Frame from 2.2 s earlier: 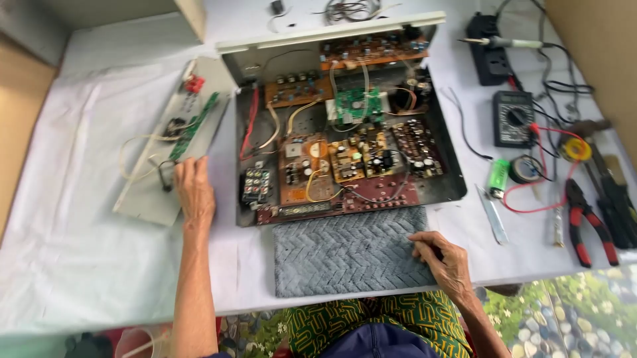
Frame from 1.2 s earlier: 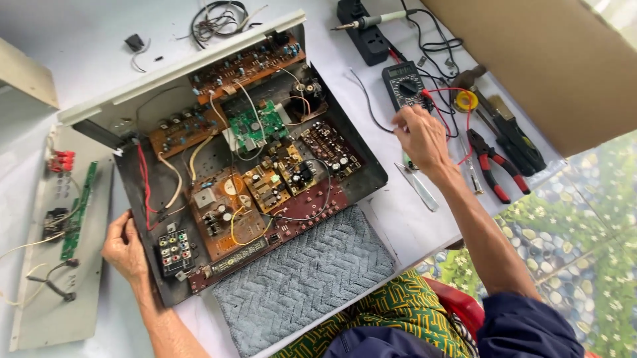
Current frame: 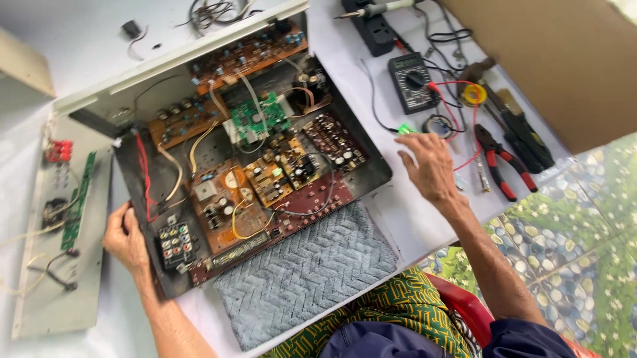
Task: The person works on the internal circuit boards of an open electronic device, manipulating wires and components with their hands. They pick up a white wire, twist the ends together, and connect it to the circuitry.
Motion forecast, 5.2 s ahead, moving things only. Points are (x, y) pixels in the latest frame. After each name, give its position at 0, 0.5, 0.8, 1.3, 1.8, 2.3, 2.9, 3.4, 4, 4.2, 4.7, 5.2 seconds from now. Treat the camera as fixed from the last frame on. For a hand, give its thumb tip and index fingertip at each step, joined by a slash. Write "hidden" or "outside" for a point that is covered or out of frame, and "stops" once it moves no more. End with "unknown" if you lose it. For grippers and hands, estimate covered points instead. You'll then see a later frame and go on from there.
left hand: (130, 211)/(129, 202) (132, 207)/(126, 198) (137, 208)/(127, 199) (134, 210)/(127, 201) (123, 200)/(132, 200) stops
right hand: (399, 155)/(397, 140) (349, 126)/(355, 112) (353, 127)/(348, 111) (352, 128)/(351, 114) (348, 125)/(350, 114) (346, 124)/(348, 113) (349, 121)/(353, 110) (326, 115)/(324, 115) (315, 136)/(298, 121) (314, 136)/(298, 120) (319, 121)/(308, 115) (327, 125)/(308, 119)

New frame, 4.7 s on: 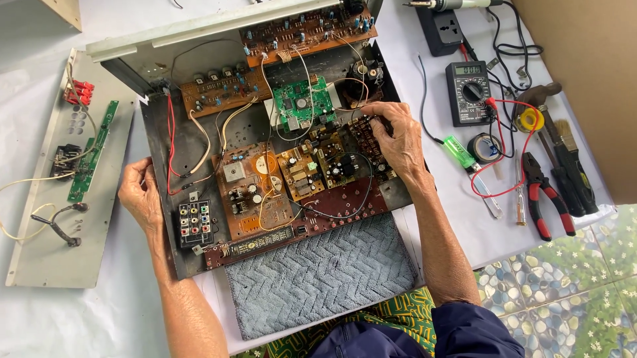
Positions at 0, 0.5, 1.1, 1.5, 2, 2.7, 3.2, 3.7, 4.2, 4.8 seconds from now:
right hand: (371, 120)/(361, 111) (376, 126)/(359, 115) (351, 152)/(358, 144) (356, 151)/(359, 150) (357, 153)/(364, 152) (358, 149)/(363, 150) (301, 186)/(292, 169) (299, 191)/(282, 170) stops

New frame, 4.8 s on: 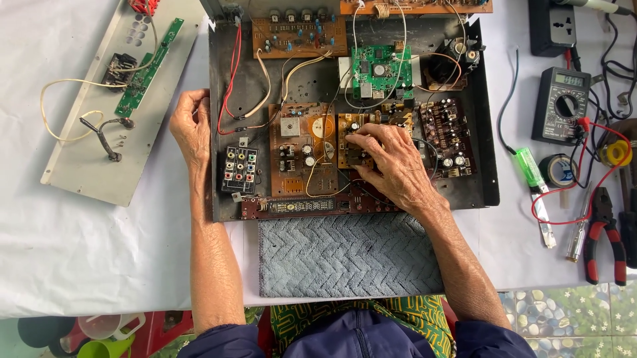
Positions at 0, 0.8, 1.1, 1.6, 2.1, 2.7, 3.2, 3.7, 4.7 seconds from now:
grey wire: (435, 159) (432, 152) (433, 155) (433, 154) (435, 158) (436, 158) (435, 158) (434, 153) (432, 175)
right hand: (358, 165)/(350, 138) (363, 183)/(368, 181) (354, 188)/(357, 182) (364, 184)/(366, 179) (370, 195)/(376, 192) (376, 193)/(378, 190) (383, 190)/(382, 189) (383, 183)/(386, 184) (403, 179)/(404, 177)

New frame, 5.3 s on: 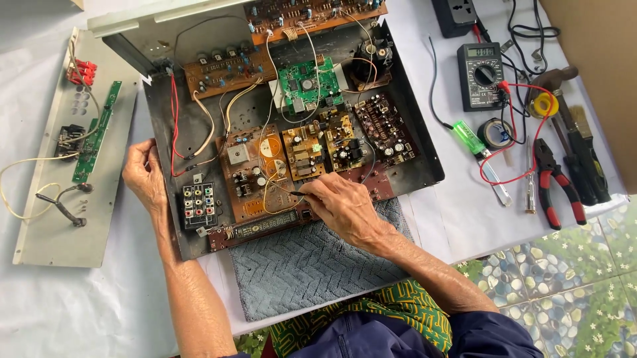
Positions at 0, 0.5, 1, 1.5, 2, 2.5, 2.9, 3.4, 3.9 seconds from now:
grey wire: (370, 169) (371, 167) (318, 206) (301, 214) stops
right hand: (309, 195)/(304, 191) (321, 197)/(311, 194) (323, 175)/(319, 175) (286, 164)/(286, 163) (283, 170)/(280, 165) (284, 166)/(282, 165) (283, 167)/(282, 162) (281, 164)/(280, 162) (291, 175)/(291, 172)

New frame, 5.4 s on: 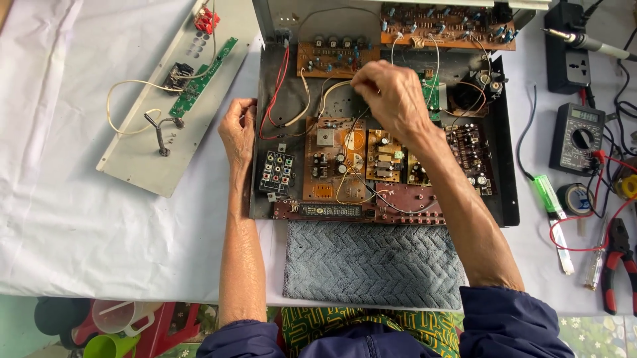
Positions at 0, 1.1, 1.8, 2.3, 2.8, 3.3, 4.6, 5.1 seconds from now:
left hand: (251, 109)/(258, 107) (250, 109)/(258, 106) (249, 111)/(256, 107) (249, 111)/(256, 106) (250, 111)/(257, 106) (250, 113)/(256, 107) (250, 112)/(261, 104) (353, 61)/(358, 62)
right hand: (363, 82)/(359, 84) (339, 80)/(328, 77) (324, 95)/(316, 97) (312, 93)/(315, 94) (312, 92)/(312, 82) (386, 59)/(385, 62) outside (552, 39)/(551, 41)

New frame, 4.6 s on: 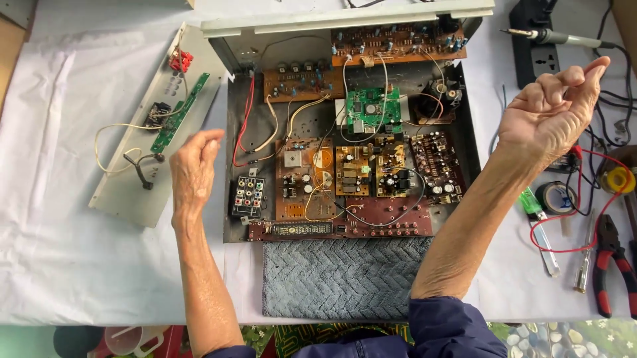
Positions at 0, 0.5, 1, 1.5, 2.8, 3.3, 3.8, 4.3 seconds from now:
white wire: (385, 87) (385, 87) (388, 79) (387, 80) (376, 94) stops
left hand: (211, 144)/(223, 135) (295, 89)/(302, 89) (339, 100)/(339, 98) (348, 115)/(345, 113) (364, 131)/(357, 136) stops
right hand: (600, 71)/(603, 60) (479, 49)/(477, 52) (379, 89)/(385, 91) (386, 96)/(386, 95) (465, 80)/(464, 76) (432, 97)/(429, 90) (426, 108)/(422, 97) (426, 102)/(425, 99)

